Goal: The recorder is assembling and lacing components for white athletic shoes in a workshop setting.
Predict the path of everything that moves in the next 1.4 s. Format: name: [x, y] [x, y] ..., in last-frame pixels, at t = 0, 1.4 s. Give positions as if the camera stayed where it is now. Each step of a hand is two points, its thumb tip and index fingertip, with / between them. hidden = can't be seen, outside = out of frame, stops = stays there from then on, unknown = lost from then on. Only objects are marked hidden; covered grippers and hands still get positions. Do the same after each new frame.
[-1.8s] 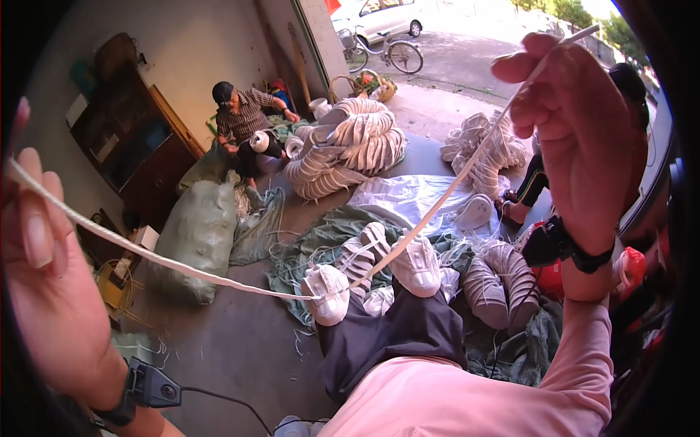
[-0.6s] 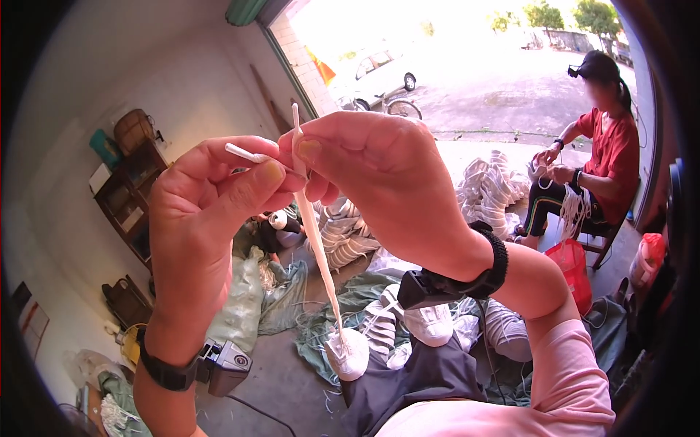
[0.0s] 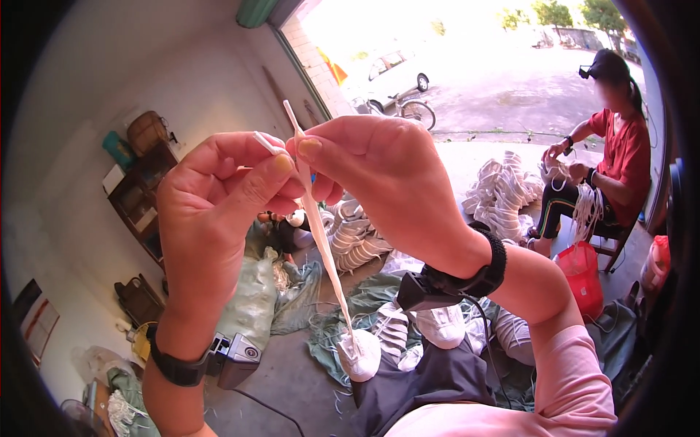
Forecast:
left hand: [285, 155]/[283, 141] [269, 170]/[269, 152]
right hand: [311, 146]/[301, 153] [300, 182]/[297, 186]

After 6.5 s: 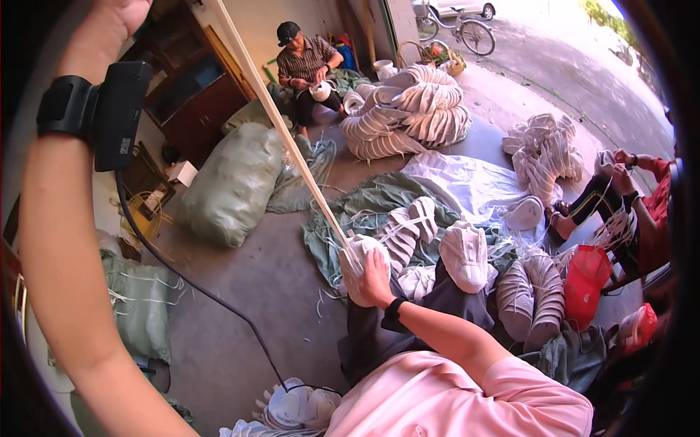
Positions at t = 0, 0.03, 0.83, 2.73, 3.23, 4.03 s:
white shoelace: [276, 118] [272, 115] [219, 68] hidden [202, 59] [199, 62]
white athletic shoe upper: [362, 269] [362, 269] [371, 286] [373, 292] stops
right hand: [365, 275]/[373, 248] [365, 276]/[373, 248] [374, 294]/[383, 262] [375, 301]/[386, 268] stops

